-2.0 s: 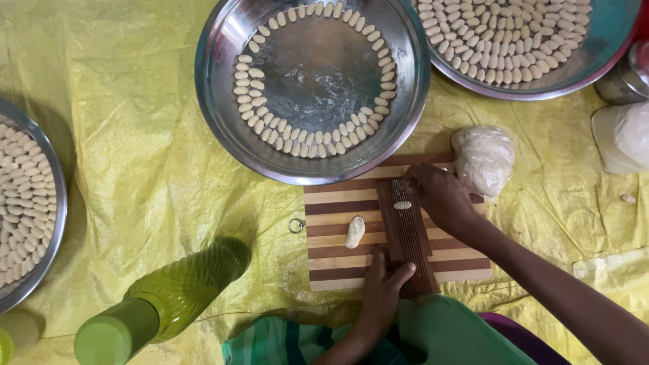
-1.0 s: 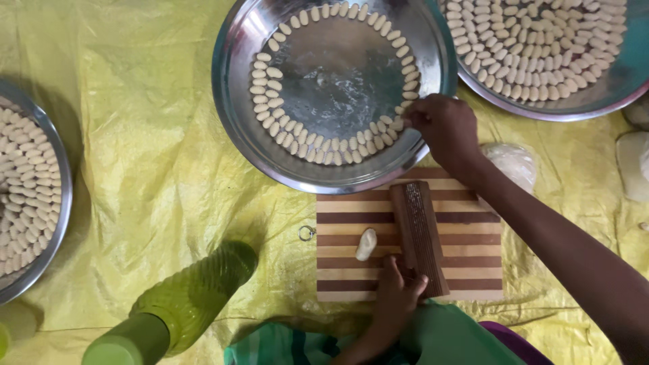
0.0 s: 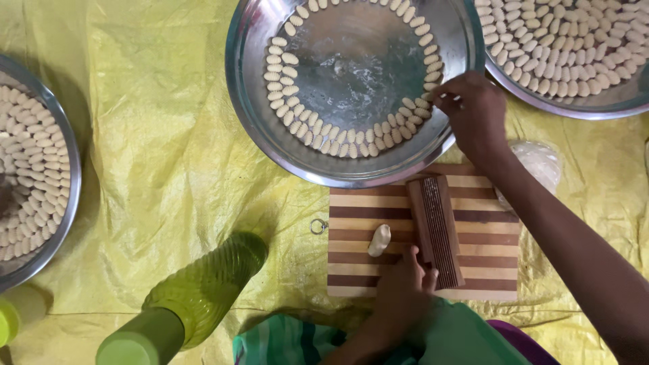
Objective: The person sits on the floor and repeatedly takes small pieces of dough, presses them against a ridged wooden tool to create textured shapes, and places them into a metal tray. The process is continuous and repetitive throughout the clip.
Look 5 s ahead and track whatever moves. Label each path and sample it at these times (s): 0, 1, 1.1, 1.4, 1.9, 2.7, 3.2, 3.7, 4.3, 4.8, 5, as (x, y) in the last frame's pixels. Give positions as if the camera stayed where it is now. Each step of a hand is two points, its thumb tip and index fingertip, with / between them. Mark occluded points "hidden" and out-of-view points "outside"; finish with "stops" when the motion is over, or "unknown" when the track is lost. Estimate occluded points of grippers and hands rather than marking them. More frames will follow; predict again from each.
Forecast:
ridged wooden tool: (435, 232) (436, 224) (436, 224) (436, 224) (436, 224) (436, 224) (430, 214) (420, 217) (413, 240) (412, 226) (420, 224)
oblong lump of dough: (379, 240) (413, 275) (415, 272) (423, 257) (416, 247) (382, 237) (362, 232) stops
small ridged dough piece: hidden hidden hidden hidden (444, 264) (485, 251) (512, 242) (534, 248) (582, 322) hidden hidden
left hand: (434, 273)/(413, 249) (428, 260)/(431, 232) (426, 260)/(431, 232) (429, 255)/(431, 236) (425, 255)/(430, 239) (387, 214)/(376, 212) (462, 267)/(458, 233) (428, 245)/(399, 199) (429, 255)/(401, 227) (417, 264)/(406, 231) (424, 266)/(417, 240)
right hand: (439, 100)/(434, 96) (439, 274)/(433, 260) (443, 273)/(436, 261) (447, 268)/(444, 260) (441, 270)/(441, 260) (506, 235)/(506, 226) (501, 244)/(504, 236) (536, 251)/(526, 236) (576, 327)/(576, 320) (561, 280)/(551, 266) (521, 250)/(519, 240)

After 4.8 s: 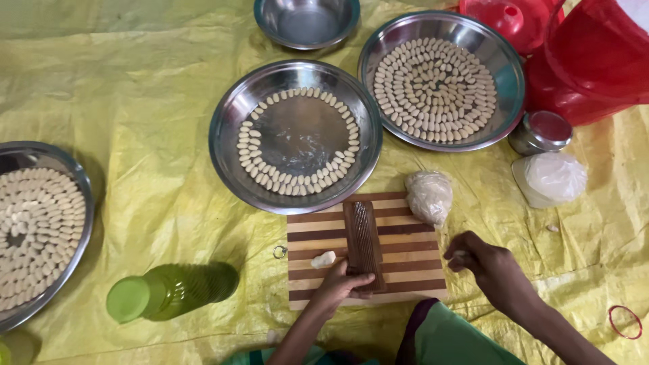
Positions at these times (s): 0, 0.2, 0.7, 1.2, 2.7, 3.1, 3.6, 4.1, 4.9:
ridged wooden tool: (364, 246) (370, 246) (363, 256) (375, 260) (376, 265) stops
small ridged dough piece: hidden hidden hidden hidden hidden (379, 246) (374, 251) (375, 248) (372, 233)
left hand: (371, 276)/(364, 259) (377, 278)/(373, 266) (361, 288)/(355, 278) (378, 291)/(372, 284) (381, 299)/(373, 284) (384, 290)/(384, 290) (386, 294)/(383, 290) stops
right hand: (456, 255)/(450, 249) (430, 242)/(429, 237) (409, 240)/(404, 239) (407, 243)/(407, 238) (407, 239)/(403, 234) (383, 245)/(381, 236) (379, 251)/(377, 244) (377, 242)/(383, 224) (381, 223)/(378, 220)

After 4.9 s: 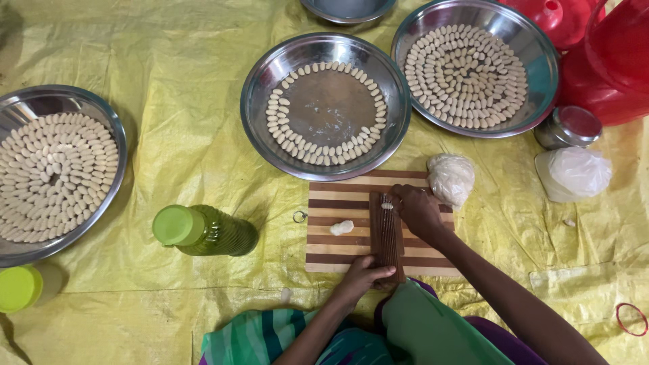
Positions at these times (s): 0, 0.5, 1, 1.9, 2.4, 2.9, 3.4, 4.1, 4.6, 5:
ridged wooden tool: (386, 237) (383, 234) (385, 232) (393, 234) (389, 221) (396, 218) stops
oblong lump of dough: (342, 227) (342, 227) (342, 227) (342, 227) (342, 227) (348, 227) (353, 245) (359, 273) (374, 266) (373, 256)
small ridged dough piece: (387, 206) (394, 192) (397, 141) (380, 126) (371, 119) stops
left hand: (393, 269)/(391, 266) (387, 268)/(387, 268) (386, 276)/(386, 272) (397, 284)/(380, 288) (393, 266)/(379, 257) (353, 231)/(347, 223) (367, 289)/(367, 260) (357, 247)/(359, 242) (369, 267)/(369, 252) (360, 249)/(360, 248)
right hand: (396, 199)/(393, 196) (401, 194)/(400, 187) (406, 149)/(407, 143) (380, 130)/(376, 131) (391, 134)/(391, 131) (420, 197)/(421, 190) (378, 259)/(373, 252) (364, 283)/(362, 268) (378, 271)/(372, 256) (373, 265)/(373, 249)

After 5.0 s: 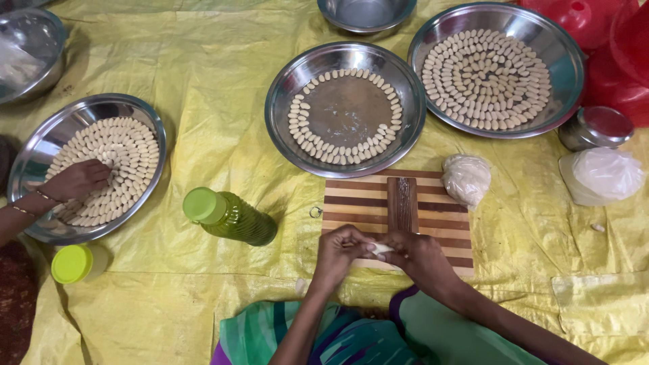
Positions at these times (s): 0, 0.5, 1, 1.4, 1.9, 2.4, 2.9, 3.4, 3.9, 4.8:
oblong lump of dough: (380, 249) (388, 239) (392, 249) (395, 247) (394, 251) (399, 238) (387, 238) (394, 223) (386, 225) (400, 215)
tiny scrap of dough: hidden hidden hidden hidden hidden hidden hidden (361, 227) (367, 228) (345, 225)
left hand: (371, 245)/(370, 243) (377, 245)/(381, 242) (381, 243)/(384, 241) (374, 238)/(375, 238) (387, 246)/(386, 244) (385, 242)/(392, 241) (385, 245)/(383, 240) (360, 230)/(360, 225) (376, 233)/(377, 230) (342, 222)/(356, 223)
right hand: (380, 257)/(381, 244) (394, 239)/(391, 229) (388, 242)/(388, 236) (396, 239)/(395, 231) (391, 243)/(394, 233) (401, 228)/(398, 219) (393, 245)/(393, 229) (414, 223)/(410, 212) (396, 231)/(389, 217) (401, 221)/(402, 206)

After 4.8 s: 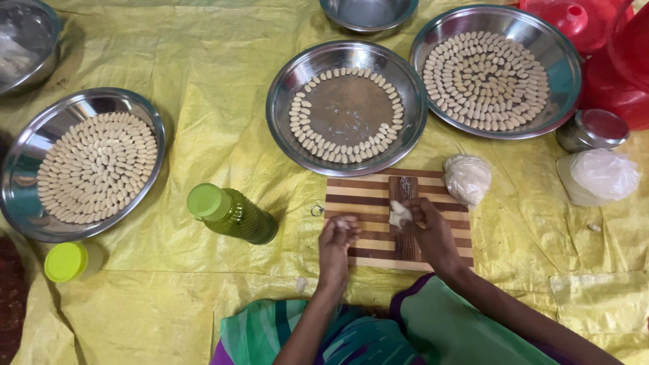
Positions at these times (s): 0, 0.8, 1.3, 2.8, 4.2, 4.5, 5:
oblong lump of dough: (400, 214) (391, 230) (386, 237) (380, 234) (423, 229) (424, 227) (426, 223)
tiny scrap of dough: (344, 224) (335, 224) (363, 239) (353, 229) (330, 220) stops
left hand: (340, 221)/(354, 222) (342, 221)/(341, 216) (382, 240)/(381, 237) (362, 228)/(365, 228) (334, 215)/(341, 213) (334, 218)/(340, 218) (321, 214)/(331, 219)
right hand: (400, 220)/(400, 205) (398, 232)/(395, 222) (396, 242)/(392, 234) (399, 233)/(394, 222) (416, 220)/(405, 223) (418, 214)/(406, 226) (417, 216)/(413, 222)

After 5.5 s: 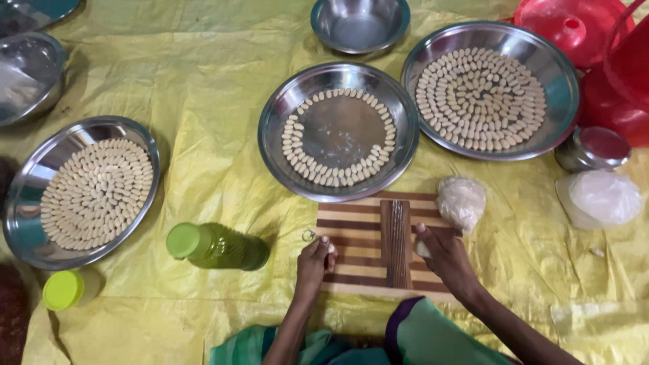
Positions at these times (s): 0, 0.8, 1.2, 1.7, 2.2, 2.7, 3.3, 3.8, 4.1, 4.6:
oblong lump of dough: (423, 248) (437, 249) (408, 220) (450, 283) (422, 280) (404, 278) (371, 252) (349, 235) (351, 238) hidden
small pinch of dough: hidden hidden hidden hidden hidden hidden hidden (481, 218) (471, 230) (463, 238)
left hand: (326, 238)/(334, 252) (389, 45)/(387, 29) (415, 186)/(421, 180) (398, 260)/(427, 210) (409, 255)/(399, 208) (376, 223)/(405, 227) (416, 252)/(416, 247) (361, 234)/(359, 225) (355, 242)/(347, 220) (351, 243)/(351, 229)
right hand: (422, 230)/(422, 254) (428, 230)/(423, 235) (410, 239)/(426, 197) (435, 229)/(459, 177) (467, 258)/(439, 210) (405, 261)/(386, 241) (432, 260)/(422, 249) (480, 222)/(475, 216) (472, 230)/(467, 224) (467, 230)/(458, 231)

